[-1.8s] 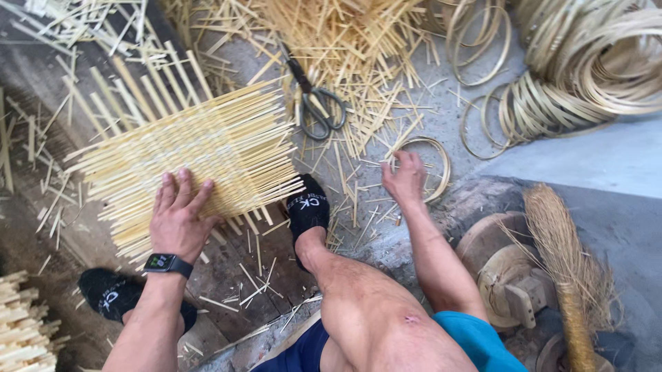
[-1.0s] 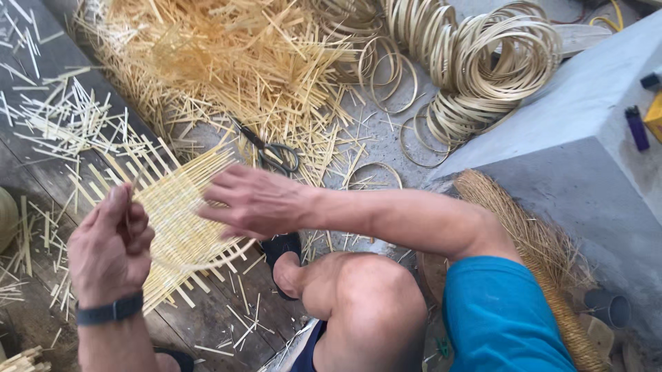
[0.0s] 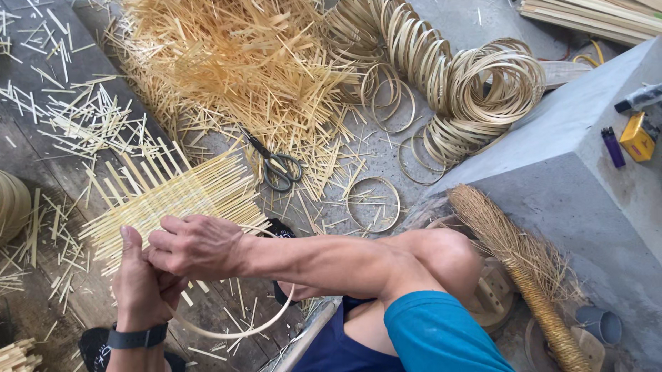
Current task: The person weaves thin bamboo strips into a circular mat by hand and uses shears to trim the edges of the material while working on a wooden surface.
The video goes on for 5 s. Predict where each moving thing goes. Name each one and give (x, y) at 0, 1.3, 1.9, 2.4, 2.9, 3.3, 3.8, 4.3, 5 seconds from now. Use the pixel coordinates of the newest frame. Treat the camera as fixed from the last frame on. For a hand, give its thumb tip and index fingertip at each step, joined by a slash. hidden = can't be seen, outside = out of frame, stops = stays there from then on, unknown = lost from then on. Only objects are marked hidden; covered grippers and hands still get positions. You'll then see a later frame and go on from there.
woven bamboo mat (trimmed into a round tray): (174, 210) (174, 210) (174, 210) (174, 210) (174, 210) (174, 210) (181, 222) (171, 214) (175, 233)
thin bamboo hoop: (228, 283) (184, 221) (199, 232) (203, 233) (204, 231) (204, 231) (199, 227) (193, 227) (191, 240)
left hand: (122, 230)/(165, 256) (118, 234)/(126, 236) (163, 257)/(156, 253) (170, 255)/(162, 252) (168, 252)/(160, 250) (167, 253)/(160, 251) (169, 210)/(163, 205) (167, 198)/(168, 200) (168, 211)/(158, 214)
right hand: (160, 259)/(160, 249) (226, 193)/(225, 185) (234, 211)/(236, 205) (235, 208)/(238, 202) (236, 208)/(238, 201) (237, 208)/(239, 204) (213, 263)/(188, 222) (189, 267)/(172, 250) (188, 180)/(185, 189)

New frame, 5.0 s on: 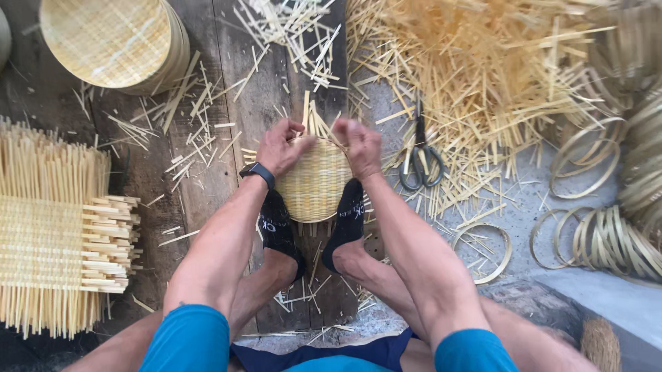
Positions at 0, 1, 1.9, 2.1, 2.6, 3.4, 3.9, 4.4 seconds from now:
woven bamboo mat (trimmed into a round tray): (313, 178) (318, 203) (335, 172) (334, 164) (334, 166) (324, 171) (330, 166) (328, 166)
large metal shears: (420, 150) (420, 150) (432, 206) (413, 181) (406, 176) (396, 164) stops
round wooden mold: hidden (316, 199) (333, 171) (332, 162) (337, 161) (333, 166) stops
left hand: (311, 136)/(298, 130) (293, 189)/(292, 174) (340, 193)/(360, 147) (350, 180)/(332, 134) (349, 184)/(353, 145) (351, 189)/(341, 142) (358, 184)/(320, 137) (359, 188)/(326, 142)
right hand: (350, 120)/(338, 123) (425, 202)/(433, 195) (412, 218)/(425, 209) (397, 190)/(412, 177) (396, 185)/(416, 172) (403, 168)/(411, 162) (411, 173)/(417, 164) (407, 178)/(417, 164)

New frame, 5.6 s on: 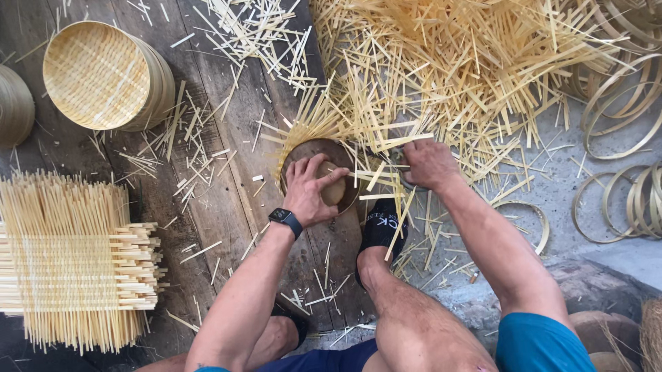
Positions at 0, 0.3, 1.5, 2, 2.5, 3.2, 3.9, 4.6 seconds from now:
woven bamboo mat (trimmed into a round tray): (319, 174) (320, 176) (323, 184) (319, 187) (321, 183) (322, 187) stops
large metal shears: (393, 160) (382, 156) (358, 157) (353, 154) (460, 111) (435, 184) (407, 139) (407, 139)
left hand: (335, 210)/(346, 174) (337, 209)/(337, 162) (336, 207)/(343, 163) (321, 215)/(344, 177) (340, 205)/(335, 163) (345, 206)/(325, 161) (339, 148)/(332, 144) (290, 180)/(287, 175)
right hand: (405, 168)/(414, 150) (392, 161)/(398, 148) (391, 155)/(397, 153) (398, 160)/(396, 138) (440, 125)/(440, 136) (412, 194)/(420, 193) (356, 184)/(359, 182) (358, 194)/(360, 196)

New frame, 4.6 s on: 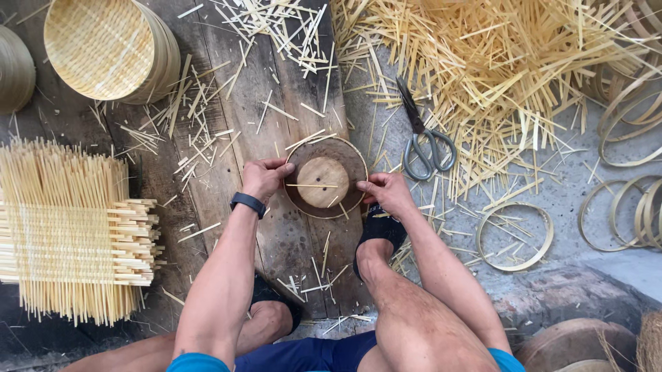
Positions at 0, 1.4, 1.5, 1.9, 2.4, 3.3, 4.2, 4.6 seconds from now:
woven bamboo mat (trimmed into a round tray): (326, 178) (335, 158) (312, 160) (292, 154) (273, 112) (87, 41) stops
thin bamboo hoop: (326, 178) (337, 159) (312, 160) (292, 154) (273, 112) (87, 41) stops
round wooden mold: (325, 179) (347, 167) (362, 179) (431, 162) (427, 162) (395, 140) (290, 156) (290, 156)
woven bamboo mat: (64, 238) (64, 238) (64, 238) (64, 238) (64, 238) (64, 238) (53, 246) (51, 245)
left hand: (291, 166)/(288, 161) (312, 172)/(315, 151) (271, 150)/(283, 148) (323, 170)/(298, 142) (244, 162)/(258, 151) (219, 131)/(201, 112) (111, 233)/(114, 224) (42, 242)/(31, 233)
right hand: (360, 183)/(361, 185) (352, 179)/(360, 149) (382, 180)/(374, 152) (409, 172)/(448, 139) (408, 167)/(447, 135) (399, 147)/(427, 108) (374, 182)/(375, 174) (376, 179)/(376, 174)

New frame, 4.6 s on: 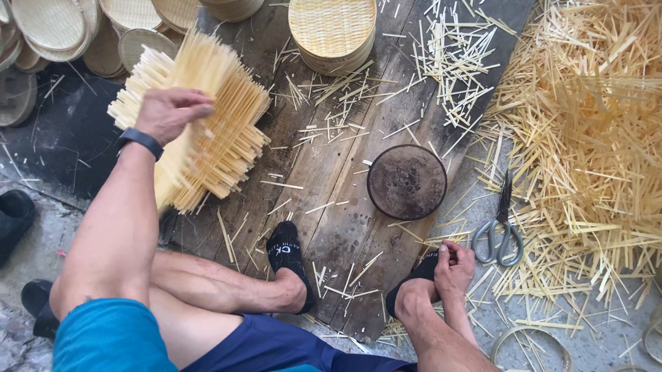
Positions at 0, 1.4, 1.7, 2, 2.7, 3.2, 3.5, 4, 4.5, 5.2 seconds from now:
woven bamboo mat: (191, 119) (333, 77) (413, 192) (413, 193) (421, 190) (440, 188) (450, 193) stops
thin bamboo hoop: (531, 354) (531, 354) (531, 354) (531, 354) (531, 354) (531, 354) (531, 354) outside (519, 362) (473, 309)
left hand: (207, 113)/(206, 103) (331, 162)/(345, 155) (393, 263)/(416, 255) (383, 208)/(374, 176) (392, 209)/(404, 192) (386, 228)/(412, 205) (393, 225)/(417, 204) (393, 222)/(414, 198) (529, 204)/(539, 201) (462, 143)/(453, 186)
right hand: (444, 248)/(445, 243) (469, 244)/(463, 233) (438, 240)/(443, 230) (447, 236)/(466, 233) (420, 229)/(448, 213) (431, 229)/(460, 215) (470, 252)/(498, 248) (494, 356)/(495, 355) (562, 347)/(566, 341) (434, 208)/(447, 197)

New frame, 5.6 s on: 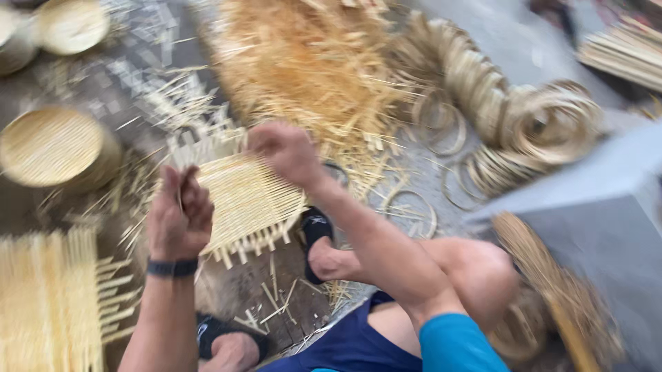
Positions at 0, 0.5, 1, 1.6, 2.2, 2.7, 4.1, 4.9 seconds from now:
woven bamboo mat: (238, 202) (238, 202) (238, 202) (238, 202) (238, 202) (238, 202) (216, 187) (216, 193)
thin bamboo hoop: (228, 191) (256, 217) (241, 205) (238, 207) (235, 207) (238, 205) (236, 203) (230, 208)
left hand: (164, 169)/(193, 185) (214, 173)/(214, 190) (175, 186)/(195, 199) (203, 217)/(197, 209) (206, 227)/(194, 217) (207, 225)/(199, 220) (227, 181)/(221, 169) (221, 178)/(222, 182)
right hand: (251, 160)/(251, 146) (273, 158)/(292, 178) (277, 150)/(285, 172) (273, 189)/(275, 185) (267, 187)/(268, 184) (270, 186)/(271, 182) (235, 248)/(219, 223) (225, 180)/(223, 172)

